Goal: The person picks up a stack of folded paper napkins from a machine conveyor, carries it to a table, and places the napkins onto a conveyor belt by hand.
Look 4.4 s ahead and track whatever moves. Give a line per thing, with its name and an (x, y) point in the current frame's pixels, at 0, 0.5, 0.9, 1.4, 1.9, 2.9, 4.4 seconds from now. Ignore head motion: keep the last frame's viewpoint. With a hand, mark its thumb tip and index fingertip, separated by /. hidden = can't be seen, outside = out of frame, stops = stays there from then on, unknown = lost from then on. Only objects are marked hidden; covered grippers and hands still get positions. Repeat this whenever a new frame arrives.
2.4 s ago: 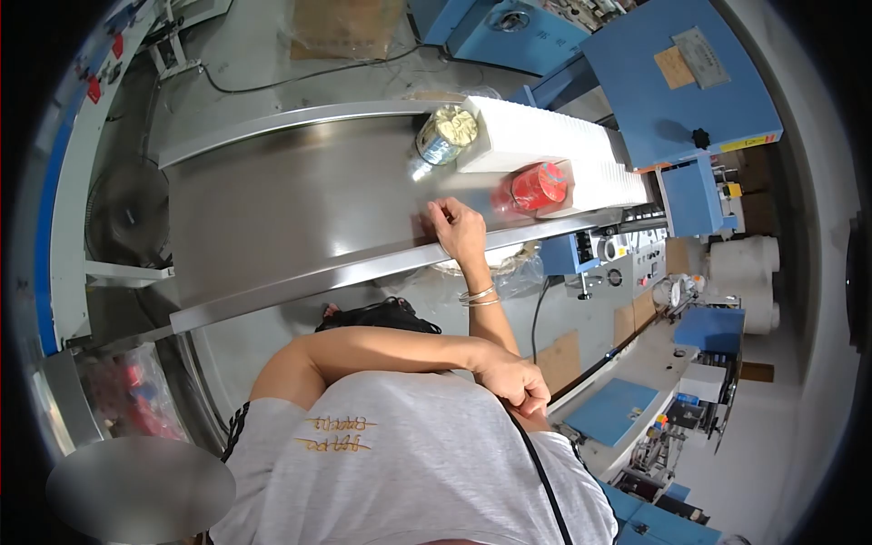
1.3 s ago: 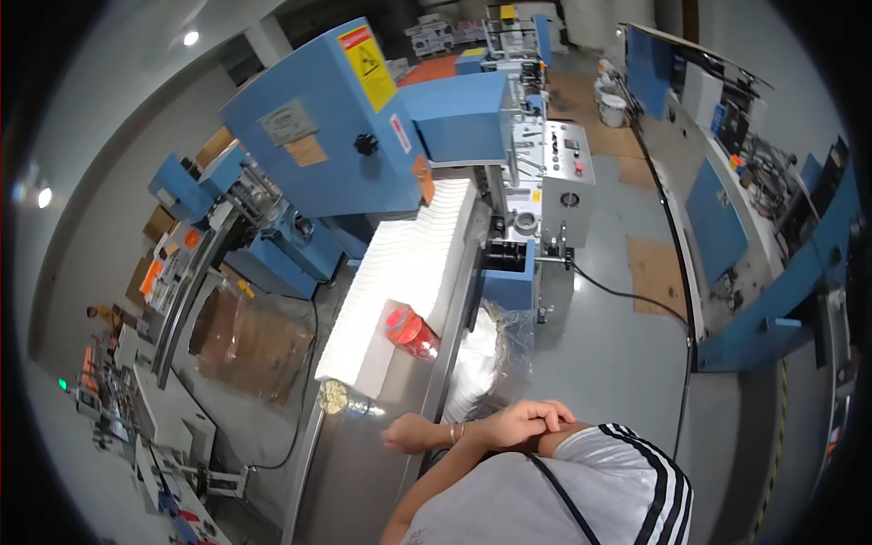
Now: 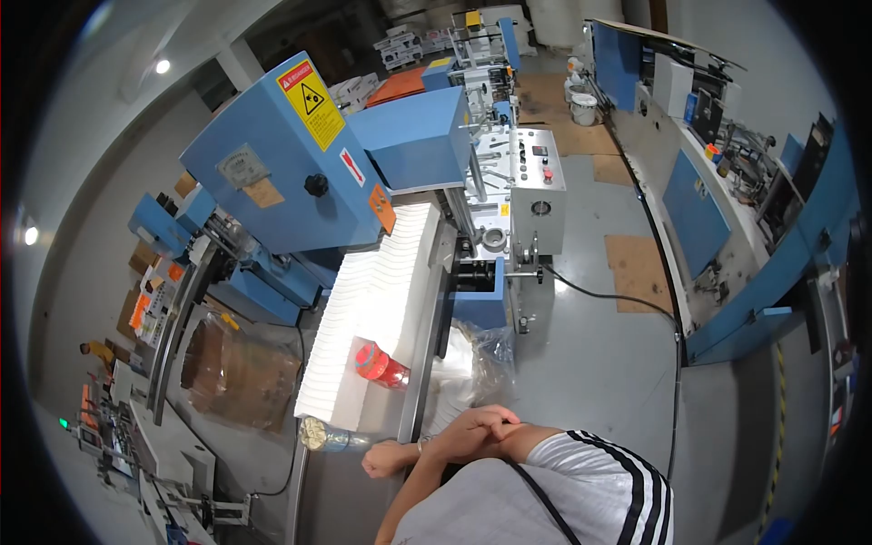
left hand: (500, 430)/(500, 441) (500, 429)/(508, 432) (500, 432)/(497, 441) (494, 434)/(489, 443) (461, 450)/(466, 453) (382, 465)/(381, 462) (334, 461)/(311, 456)

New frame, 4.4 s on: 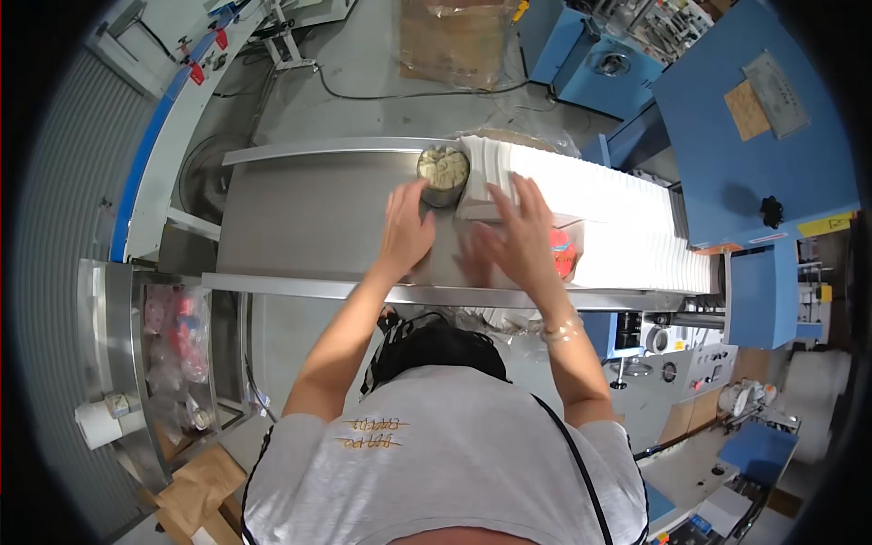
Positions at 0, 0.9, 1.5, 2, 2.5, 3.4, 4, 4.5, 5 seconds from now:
long stack of folded white napkins: (561, 185) (557, 187) (556, 191) (545, 190) (544, 191) (547, 192) (505, 182) (391, 183) (422, 187)
blue can with pale yellow top: (441, 174) (441, 174) (441, 174) (441, 174) (441, 174) (441, 174) (441, 174) (441, 174) (439, 251)
left hand: (427, 213)/(426, 180) (455, 168)/(450, 177) (516, 168)/(488, 165) (511, 168)/(489, 169) (509, 168)/(489, 169) (511, 170)/(495, 166) (448, 157)/(441, 155) (309, 166)/(318, 164) (339, 171)/(336, 156)
right hand: (479, 227)/(493, 189) (471, 206)/(478, 177) (650, 210)/(656, 201) (657, 191)/(660, 192) (659, 192)/(660, 193) (644, 193)/(650, 206) (581, 173)/(594, 182) (466, 174)/(492, 185) (413, 248)/(465, 229)

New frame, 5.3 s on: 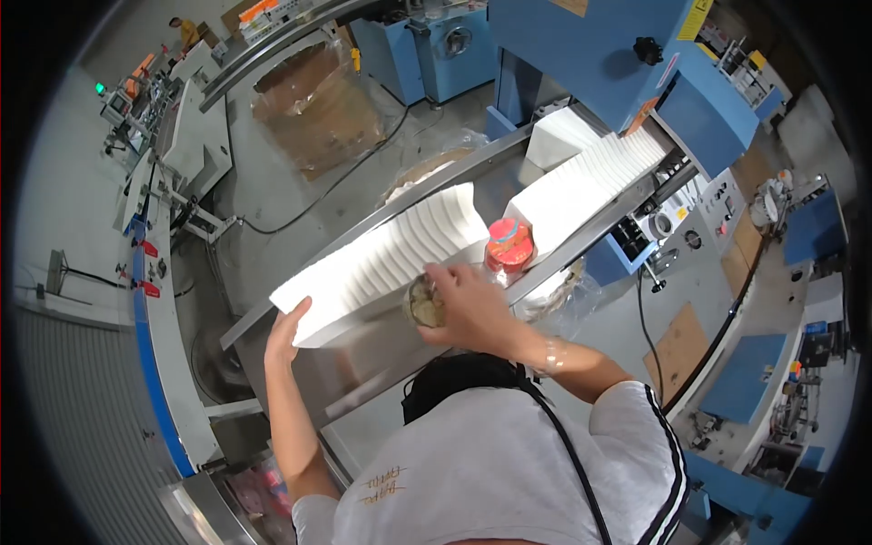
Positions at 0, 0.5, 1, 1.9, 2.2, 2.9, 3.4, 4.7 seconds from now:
long stack of folded white napkins: (381, 263) (386, 264) (373, 270) (329, 349) (322, 357) (208, 516) outside (196, 538)
blue can with pale yellow top: (429, 302) (525, 152) (525, 156) (525, 156) (525, 156) hidden hidden hidden
left hand: (307, 300)/(302, 293) (304, 302)/(303, 297) (306, 300)/(299, 292) (272, 378)/(285, 369) (288, 390)/(298, 379) outside/(216, 536) outside (188, 502)/(180, 500)
right hand: (427, 324)/(432, 266) (519, 157)/(536, 132) (426, 220)/(457, 210) (384, 307)/(401, 288) (364, 340)/(379, 319) (202, 492)/(195, 471) (199, 529)/(197, 517) (184, 490)/(181, 494)

